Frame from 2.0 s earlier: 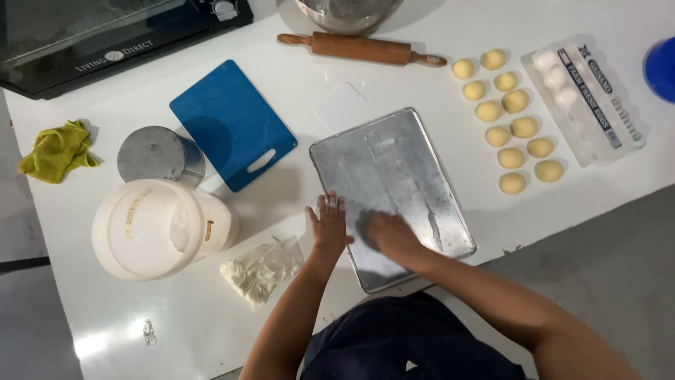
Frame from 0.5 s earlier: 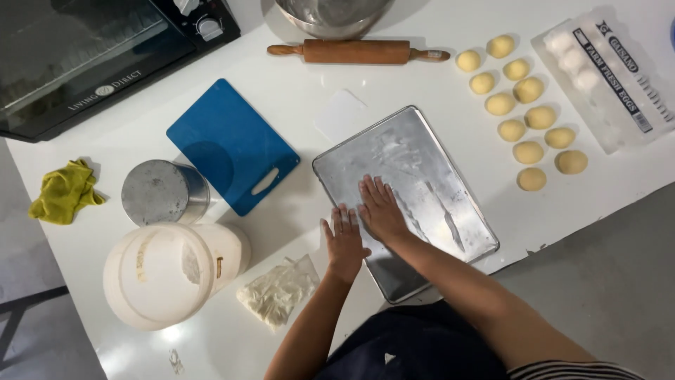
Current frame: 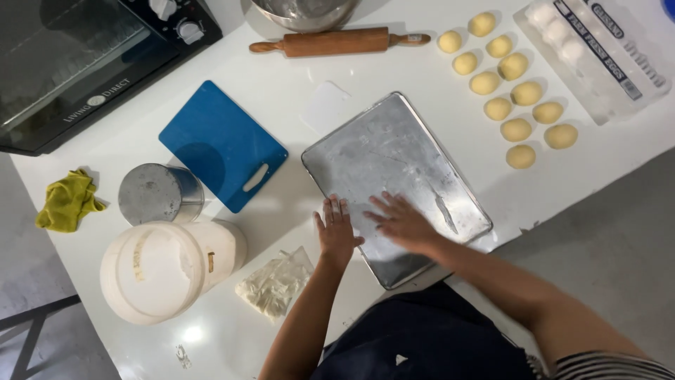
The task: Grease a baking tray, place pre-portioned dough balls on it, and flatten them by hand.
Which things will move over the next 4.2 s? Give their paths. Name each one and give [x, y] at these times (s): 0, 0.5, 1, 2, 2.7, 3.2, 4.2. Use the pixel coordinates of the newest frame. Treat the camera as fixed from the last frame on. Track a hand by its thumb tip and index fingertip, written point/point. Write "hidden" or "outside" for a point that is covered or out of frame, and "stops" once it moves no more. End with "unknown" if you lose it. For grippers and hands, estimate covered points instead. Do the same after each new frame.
plastic bag of shortening: [274, 284] [274, 284] [274, 284] [274, 284] [274, 284] [274, 284] [262, 278]
left hand: [363, 241]/[341, 200] [360, 240]/[339, 198] [359, 240]/[337, 197] [360, 237]/[335, 198] [359, 236]/[334, 197] [357, 235]/[340, 207] [287, 291]/[280, 285]
right hand: [379, 222]/[367, 199] [371, 251]/[366, 234] [408, 272]/[395, 246] [434, 220]/[438, 192] [367, 235]/[375, 207] [406, 239]/[407, 219] [306, 269]/[301, 256]

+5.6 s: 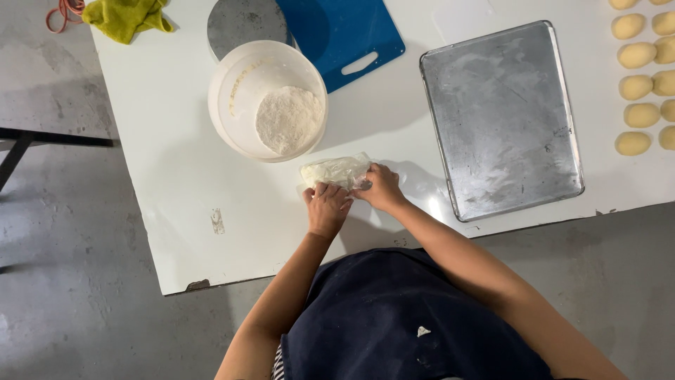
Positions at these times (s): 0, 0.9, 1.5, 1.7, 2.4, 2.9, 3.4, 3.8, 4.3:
plastic bag of shortening: [335, 172] [322, 172] [309, 169] stops
left hand: [349, 202]/[345, 197] [333, 197]/[335, 186] [426, 136]/[426, 109] [430, 138]/[424, 106] [430, 150]/[419, 114] [426, 153]/[420, 108] stops
right hand: [351, 195]/[359, 181] [452, 155]/[446, 150] [458, 129]/[445, 113] [496, 108]/[478, 105] [512, 121]/[509, 108] [443, 103]/[457, 73] [434, 106]/[442, 78] [438, 79]/[447, 52] [450, 163]/[448, 135]

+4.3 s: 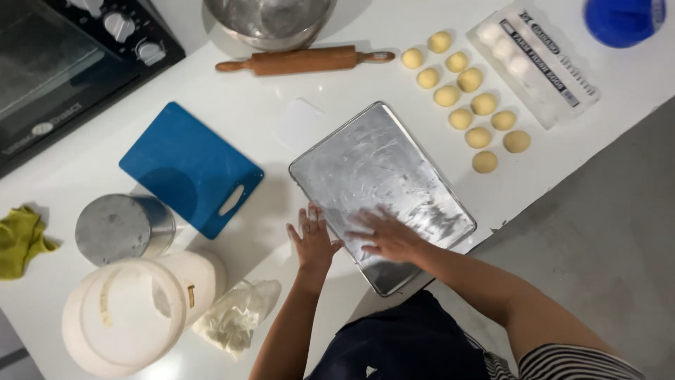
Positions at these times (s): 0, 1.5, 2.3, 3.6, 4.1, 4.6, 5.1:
dough ball: [484, 161] [484, 161] [484, 161] [380, 139] [362, 138] stops
dough ball: [446, 95] [446, 95] [446, 95] [446, 95] [446, 95] [453, 93] [384, 158]
left hand: [345, 244]/[319, 209] [341, 246]/[315, 214] [352, 246]/[325, 213] [315, 208]/[298, 197] stops
right hand: [364, 249]/[351, 224] [425, 263]/[435, 239] [502, 185]/[525, 169] [375, 151]/[376, 126] [362, 153]/[353, 128] [444, 100]/[452, 83] [384, 167]/[381, 144]

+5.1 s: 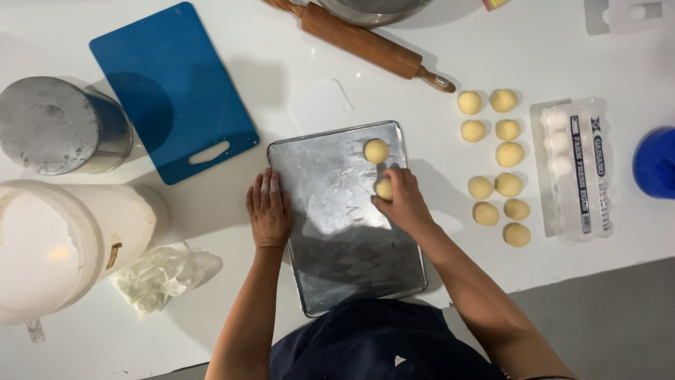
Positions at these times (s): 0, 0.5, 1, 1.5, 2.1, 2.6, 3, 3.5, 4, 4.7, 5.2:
dough ball: [480, 187] [478, 188] [390, 230] stops
dough ball: [485, 213] [485, 213] [485, 213] [481, 213] [319, 156] [325, 159] [325, 159] [330, 161] [335, 162] stops
dough ball: [472, 131] [472, 131] [472, 131] [472, 131] [472, 131] [476, 128] [434, 139] [297, 170] stops
dough ball: [469, 102] [469, 102] [469, 102] [469, 102] [469, 102] [469, 102] [469, 102] [469, 102] [469, 102] [437, 132] [346, 205]
right hand: [380, 197]/[390, 173] [473, 194]/[476, 181] [383, 239]/[396, 215] [474, 218]/[480, 206] [318, 175]/[310, 149] [465, 136]/[483, 116] [422, 146]/[432, 133] [305, 186]/[292, 154] [333, 176]/[332, 148] [428, 136]/[440, 120] [382, 187]/[397, 162]

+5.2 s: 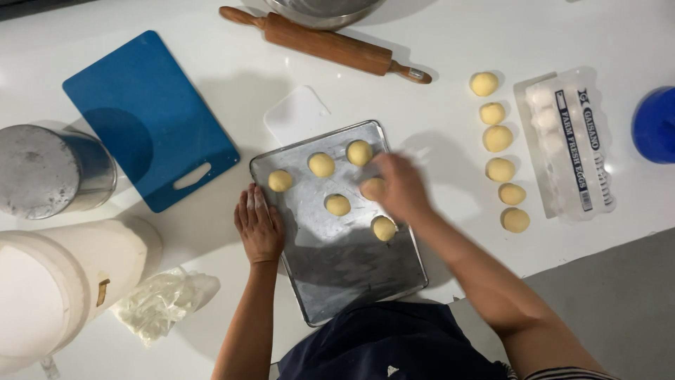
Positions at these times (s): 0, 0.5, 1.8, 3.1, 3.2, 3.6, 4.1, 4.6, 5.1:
dough ball: [497, 138] [498, 143] [294, 222] [409, 291] [420, 294] [429, 304] [415, 290] [379, 258] [399, 272]
dough ball: [491, 113] [491, 113] [485, 119] [505, 299] stops
left hand: [272, 209]/[257, 189] [270, 210]/[254, 189] [260, 208]/[247, 188] [420, 267]/[427, 265] [426, 270]/[437, 272] [432, 281]/[438, 278] [422, 280]/[417, 271] [383, 251]/[384, 246] [416, 281]/[408, 264]
right hand: [364, 188]/[375, 162] [485, 148]/[501, 141] [479, 124]/[487, 111] [435, 279]/[423, 256] [445, 284]/[434, 264] [441, 305]/[442, 292] [444, 308]/[451, 299] [455, 277]/[457, 267] [451, 258]/[450, 252]

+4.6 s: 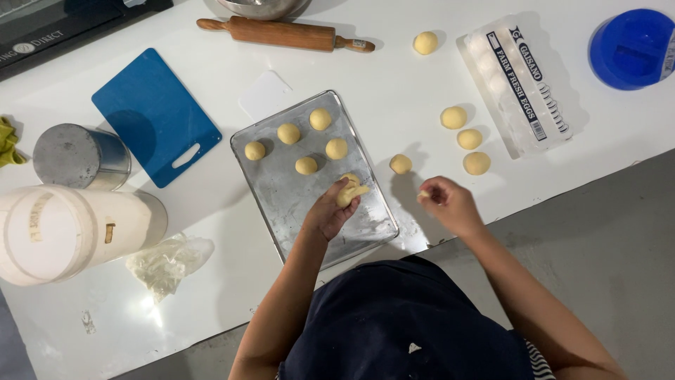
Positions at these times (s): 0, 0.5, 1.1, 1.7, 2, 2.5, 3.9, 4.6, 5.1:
dough ball: [349, 194] [367, 202] [394, 206] [389, 208] [388, 194] [397, 190] [445, 189] stops
dough ball: [400, 164] [400, 164] [400, 164] [435, 147] [433, 151] [433, 151] [449, 158] [470, 178] [463, 176]
left hand: [346, 182]/[352, 183] [376, 201]/[375, 194] [400, 219]/[395, 200] [399, 220]/[393, 207] [393, 193]/[398, 189] [394, 178]/[406, 170] [446, 178]/[455, 152] [466, 168]/[470, 175] [466, 188]/[471, 168]
right hand: [420, 200]/[422, 191] [432, 196]/[431, 191] [439, 168]/[435, 145] [428, 157]/[434, 132] [420, 171]/[442, 136] [400, 192]/[399, 175] [498, 211]/[492, 201] [478, 180]/[483, 172] [469, 183]/[465, 168]

